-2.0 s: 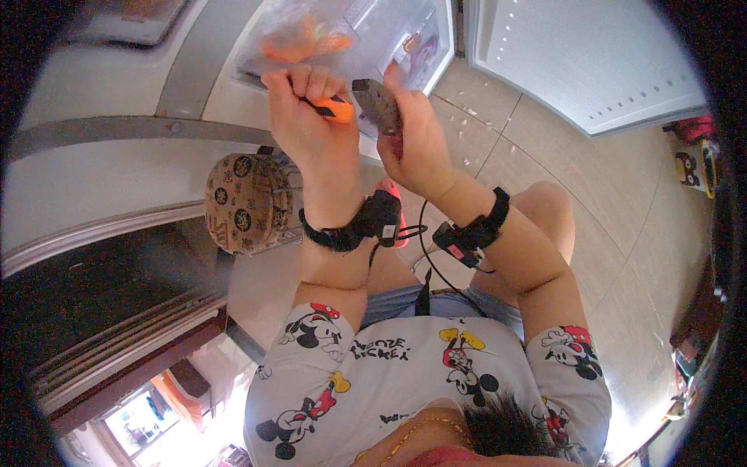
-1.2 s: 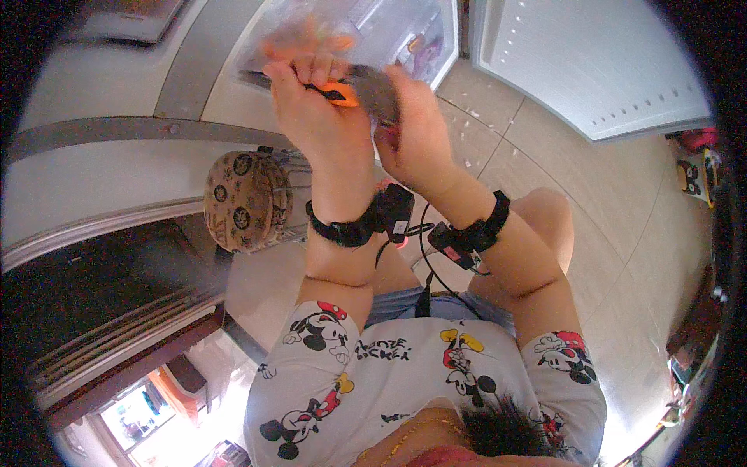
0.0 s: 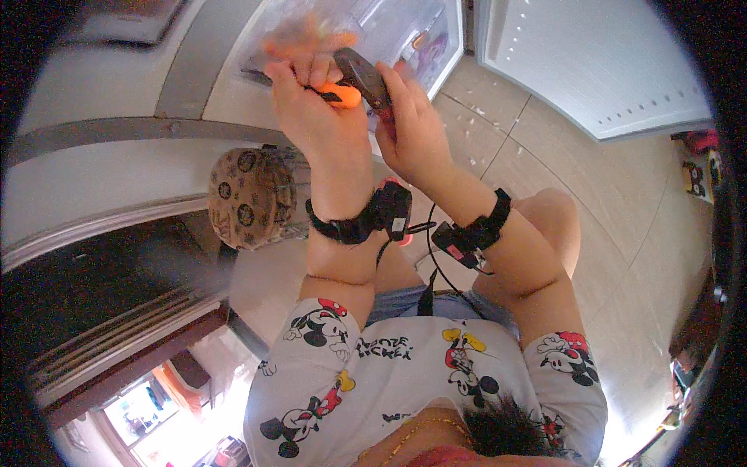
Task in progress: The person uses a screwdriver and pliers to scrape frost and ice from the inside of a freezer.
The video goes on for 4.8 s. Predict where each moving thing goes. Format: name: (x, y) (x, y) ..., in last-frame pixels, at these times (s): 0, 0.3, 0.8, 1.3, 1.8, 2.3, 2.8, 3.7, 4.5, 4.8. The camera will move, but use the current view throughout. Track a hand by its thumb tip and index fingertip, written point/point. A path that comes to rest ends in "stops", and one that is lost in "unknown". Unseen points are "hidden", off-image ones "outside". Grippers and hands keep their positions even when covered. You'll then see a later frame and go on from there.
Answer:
orange and black screwdriver: (313, 89) (323, 102) (388, 118) (345, 81) (314, 106) (312, 108) (316, 96) (320, 109) (313, 102) (303, 103)
red-handled pliers: (383, 109) (413, 105) (450, 89) (492, 80) (463, 84) (434, 116) (387, 133) (402, 137) (411, 128) (409, 132)
left hand: (270, 61)/(288, 55) (280, 74)/(301, 86) (357, 77)/(387, 97) (330, 60)/(347, 59) (280, 77)/(295, 82) (278, 71)/(296, 76) (271, 61)/(296, 66) (280, 69)/(304, 77) (261, 72)/(285, 77) (258, 70)/(280, 81)
right hand: (385, 124)/(386, 66) (402, 114)/(416, 61) (423, 96)/(447, 55) (467, 82)/(500, 50) (442, 90)/(467, 51) (422, 123)/(435, 76) (381, 145)/(378, 94) (394, 142)/(398, 90) (398, 133)/(411, 76) (396, 133)/(408, 77)

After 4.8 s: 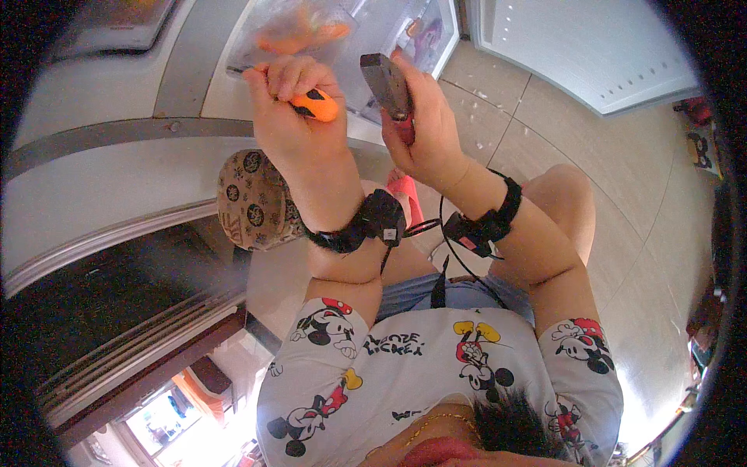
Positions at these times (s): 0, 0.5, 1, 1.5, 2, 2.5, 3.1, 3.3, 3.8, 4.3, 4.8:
orange and black screwdriver: (289, 98) (263, 89) (285, 94) (276, 96) (309, 91) (289, 80) (297, 77) (309, 62) (291, 56) (273, 52) hidden
red-handled pliers: (400, 117) (360, 113) (371, 109) (365, 107) (402, 78) (411, 77) (406, 82) (420, 87) (436, 61) (455, 54) (462, 55)
left hand: (242, 71)/(263, 79) (236, 64)/(260, 63) (246, 64)/(265, 59) (244, 59)/(262, 55) (259, 50)/(275, 51) (248, 49)/(262, 53) (253, 50)/(272, 47) (259, 42)/(279, 40) (278, 6)/(288, 3) (300, 2)/outside (286, 2)/outside
right hand: (389, 120)/(392, 60) (369, 118)/(345, 58) (372, 115)/(351, 55) (366, 113)/(344, 56) (392, 96)/(397, 25) (408, 82)/(411, 14) (404, 93)/(408, 28) (410, 95)/(423, 36) (415, 67)/(441, 17) (429, 60)/(463, 12) (436, 56)/(469, 11)

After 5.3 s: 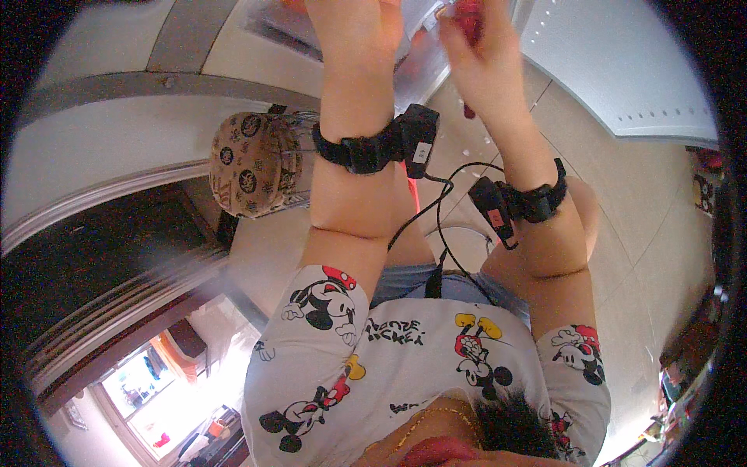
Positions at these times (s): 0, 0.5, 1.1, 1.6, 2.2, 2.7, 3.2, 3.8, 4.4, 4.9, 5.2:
red-handled pliers: (468, 21) (454, 30) (477, 34) (481, 37) (472, 21) (472, 23) (465, 24) (477, 26) (473, 23) (456, 25) (455, 27)
right hand: (461, 17)/outside (432, 37)/outside (454, 34)/outside (457, 37)/outside (466, 15)/outside (456, 16)/outside (457, 18)/outside (464, 14)/outside (463, 13)/outside (455, 19)/outside (452, 18)/outside

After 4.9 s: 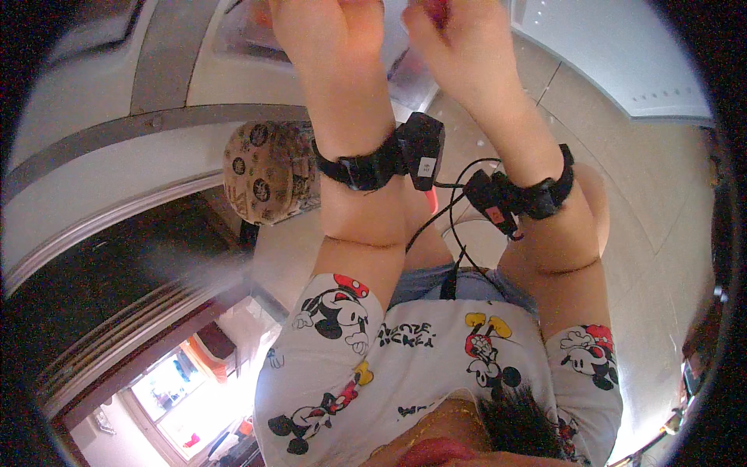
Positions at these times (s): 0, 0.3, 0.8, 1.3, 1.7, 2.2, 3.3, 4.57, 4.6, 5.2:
red-handled pliers: (435, 9) (434, 12) outside outside outside outside (448, 7) (434, 14) (434, 16) (453, 13)
right hand: (434, 3)/outside (430, 2)/outside outside outside outside (436, 2)/outside (433, 4)/outside (438, 11)/outside (436, 14)/outside (429, 17)/outside

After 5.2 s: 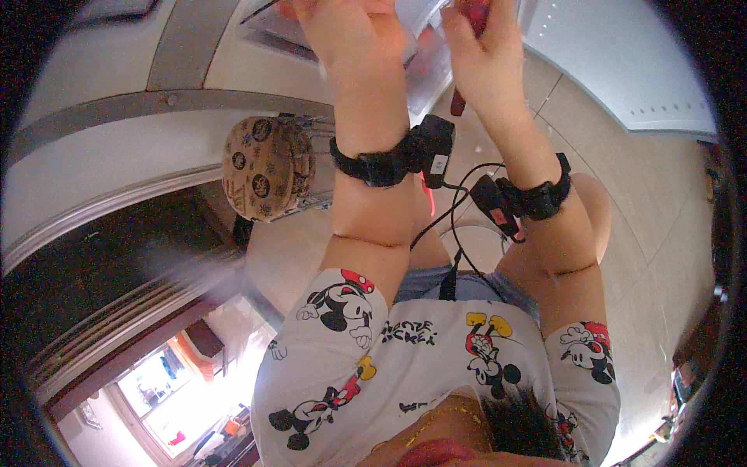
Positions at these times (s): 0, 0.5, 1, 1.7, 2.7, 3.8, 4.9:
orange and black screwdriver: hidden hidden (478, 25) (446, 17) (464, 13) (498, 22) outside
red-handled pliers: (475, 16) (520, 30) (520, 70) (491, 53) (506, 53) (527, 57) (461, 10)
left hand: outside outside (481, 1)/(484, 8) (302, 32)/(313, 32) (264, 47)/(277, 37) (302, 9)/outside outside
right hand: (452, 18)/outside (499, 11)/outside (517, 34)/(498, 26) (476, 25)/(471, 26) (495, 27)/(492, 28) (522, 35)/(520, 36) outside

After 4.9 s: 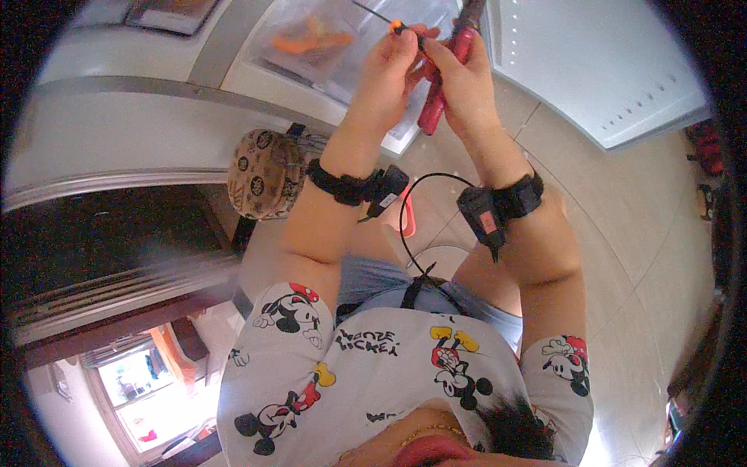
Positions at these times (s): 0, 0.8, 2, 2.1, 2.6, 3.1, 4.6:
orange and black screwdriver: (406, 33) hidden hidden (370, 26) (354, 47) (351, 23) (302, 84)
red-handled pliers: (455, 56) (505, 82) (501, 78) (497, 80) (521, 94) (527, 97) (546, 106)
left hand: (399, 33)/(424, 34) outside outside (317, 4)/outside (323, 37)/(350, 22) (317, 12)/outside (274, 81)/(285, 65)
right hand: (430, 40)/(439, 34) (480, 66)/(481, 58) (503, 65)/(495, 75) (495, 68)/(492, 75) (516, 76)/(513, 85) (520, 81)/(516, 88) (545, 90)/(544, 96)

